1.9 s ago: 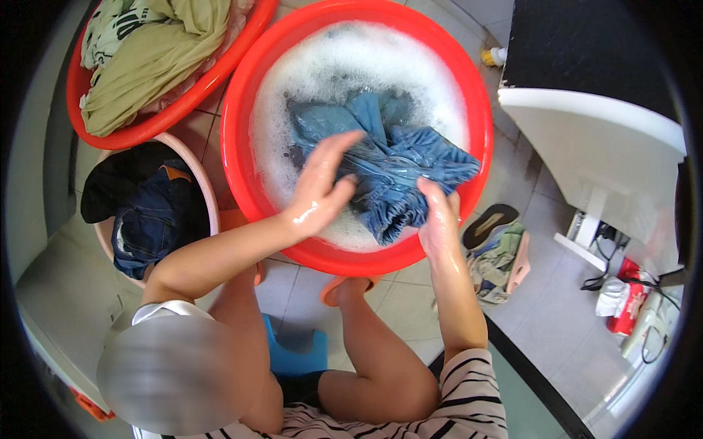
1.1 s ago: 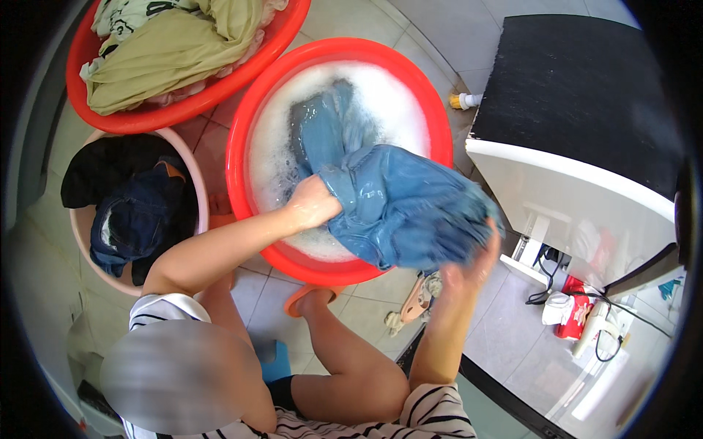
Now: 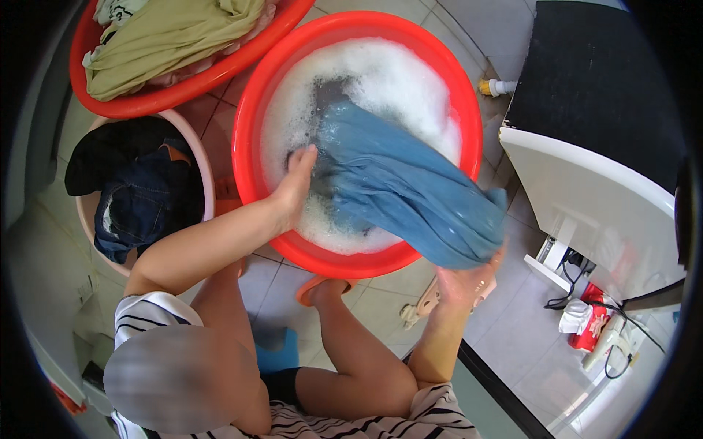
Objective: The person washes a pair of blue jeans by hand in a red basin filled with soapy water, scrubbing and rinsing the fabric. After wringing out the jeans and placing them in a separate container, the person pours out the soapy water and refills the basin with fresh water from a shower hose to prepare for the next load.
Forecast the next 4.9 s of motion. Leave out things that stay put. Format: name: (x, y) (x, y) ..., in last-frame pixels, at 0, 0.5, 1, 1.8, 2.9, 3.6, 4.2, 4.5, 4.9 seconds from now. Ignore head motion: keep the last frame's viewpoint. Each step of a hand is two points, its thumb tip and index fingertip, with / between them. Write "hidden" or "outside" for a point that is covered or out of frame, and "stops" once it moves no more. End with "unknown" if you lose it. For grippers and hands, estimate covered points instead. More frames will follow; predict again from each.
light blue jeans: (404, 187) (425, 187) (393, 159) (404, 162) (392, 155) (376, 143) (340, 122) (360, 151) (348, 136)
left hand: (322, 142)/(337, 147) (364, 137)/(376, 120) (336, 153)/(350, 123) (377, 203)/(377, 184) (357, 190)/(355, 170) (355, 205)/(373, 146) (305, 175)/(323, 153) (302, 183)/(330, 148) (311, 190)/(331, 156)
right hand: (509, 233)/(491, 200) (523, 217)/(508, 193) (395, 178)/(366, 182) (389, 151)/(369, 133) (366, 155)/(350, 143) (389, 190)/(427, 166) (334, 182)/(351, 165) (357, 206)/(374, 183) (361, 178)/(380, 169)

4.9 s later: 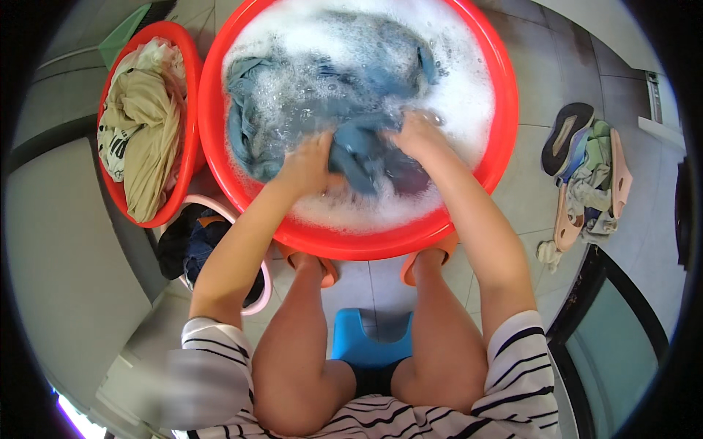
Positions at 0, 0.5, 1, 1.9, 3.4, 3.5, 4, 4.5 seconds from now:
light blue jeans: (335, 110) (332, 118) (300, 186) (296, 182) (375, 314) (285, 276) (396, 311) (340, 316)
left hand: (334, 180)/(333, 137) (308, 165)/(307, 141) (210, 259)/(223, 238) (205, 193)/(229, 165) outside (128, 382)/(105, 308) (190, 184)/(254, 159) (240, 248)/(329, 203)
right hand: (382, 136)/(402, 111) (379, 155)/(392, 135) (393, 118)/(333, 161) (428, 34)/(341, 46) (468, 116)/(415, 93) (478, 123)/(429, 103) unknown

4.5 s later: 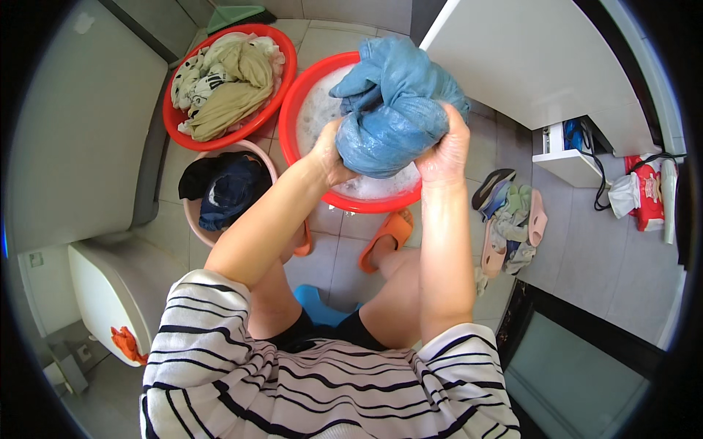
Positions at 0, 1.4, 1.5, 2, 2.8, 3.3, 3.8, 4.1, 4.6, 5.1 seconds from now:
light blue jeans: (398, 110) (414, 123) (419, 122) (415, 148) (379, 135) (394, 125) (389, 136) (383, 135) (374, 124) (398, 126)
left hand: (358, 114)/(385, 115) (349, 87)/(380, 96) (345, 99)/(383, 120) (353, 90)/(391, 84) (367, 98)/(338, 88) (329, 77)/(355, 86) (294, 62)/(349, 58) (368, 88)/(379, 85) (334, 86)/(350, 91) (332, 97)/(343, 103)
right hand: (441, 101)/(424, 89) (466, 110)/(445, 93) (470, 109)/(445, 88) (408, 143)/(407, 145) (377, 159)/(376, 134) (422, 107)/(399, 107) (427, 110)/(390, 114) (399, 114)/(390, 110) (371, 117)/(379, 116) (429, 91)/(416, 87)

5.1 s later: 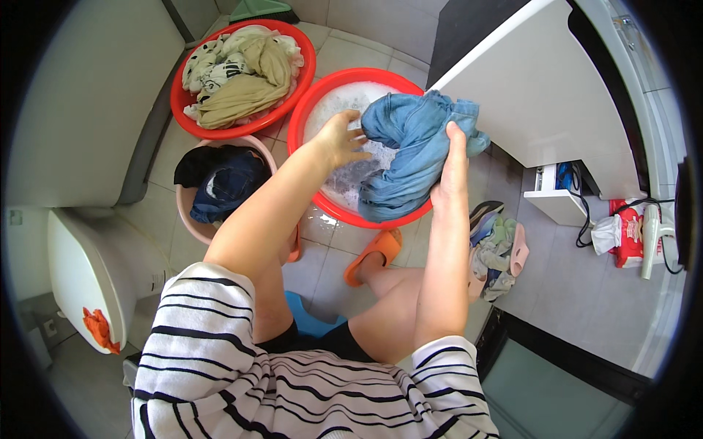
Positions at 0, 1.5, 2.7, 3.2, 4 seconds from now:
light blue jeans: (415, 148) (191, 225) stops
large red plastic basin: (369, 148) (369, 148) (366, 147) (370, 150) (375, 172)
pale pink bucket with dark clothes: (226, 190) (233, 187) (203, 227) stops
left hand: (356, 109)/(363, 117) (218, 226)/(225, 232) (243, 141)/(254, 113) (315, 187)/(296, 191) (339, 211)/(343, 220)
right hand: (454, 121)/(439, 115) (208, 183)/(212, 186) (375, 208)/(371, 214) (361, 221)/(361, 222) (406, 246)/(402, 243)

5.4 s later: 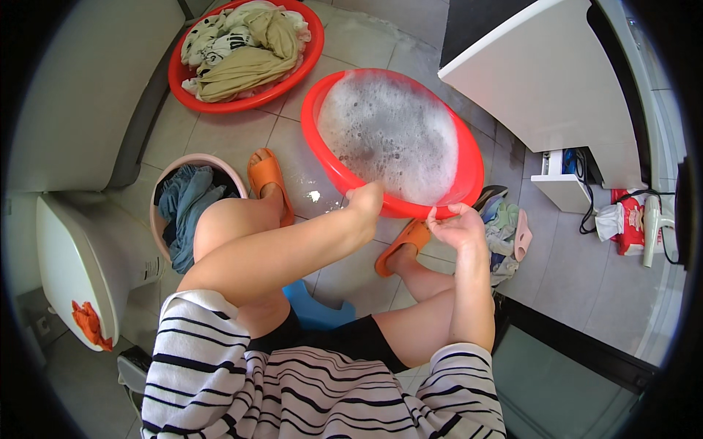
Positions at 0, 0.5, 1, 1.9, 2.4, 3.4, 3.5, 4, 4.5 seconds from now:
left hand: (380, 189)/(375, 191) (386, 180)/(381, 181) (389, 170)/(384, 170) (392, 160)/(385, 161) (387, 158)/(382, 162) (387, 165)/(386, 168) stops
right hand: (449, 204)/(438, 206) (457, 197)/(446, 199) (463, 188)/(449, 190) (468, 184)/(455, 186) (470, 183)/(460, 186) (477, 184)/(472, 183) (478, 184)/(473, 182) (482, 184)/(477, 180) (483, 185)/(479, 180)

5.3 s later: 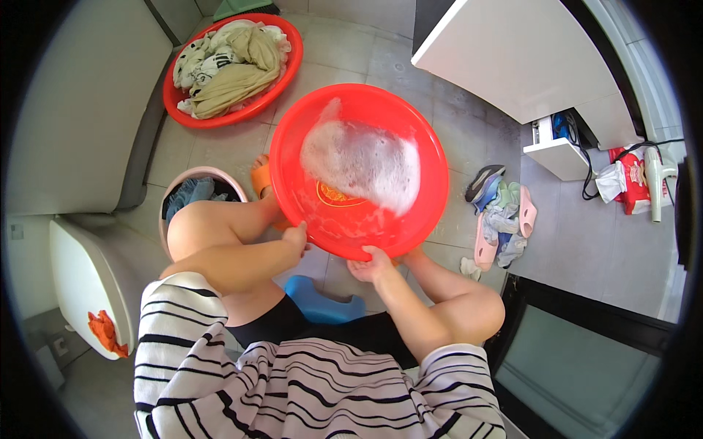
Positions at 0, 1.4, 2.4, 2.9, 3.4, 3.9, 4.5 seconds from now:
large red plastic basin: (359, 171) (381, 192) (368, 193) (367, 174) (359, 160) (379, 163) (146, 57)
left hand: (308, 219)/(312, 232) (366, 214)/(381, 222) (338, 222)/(364, 224) (339, 246)/(358, 249) (331, 244)/(348, 250) (344, 235)/(368, 245) (156, 203)/(153, 180)
right hand: (365, 243)/(358, 244) (462, 205)/(460, 206) (436, 180)/(448, 186) (383, 189)/(391, 188) (340, 182)/(350, 180) (374, 197)/(377, 182) (350, 159)/(390, 95)

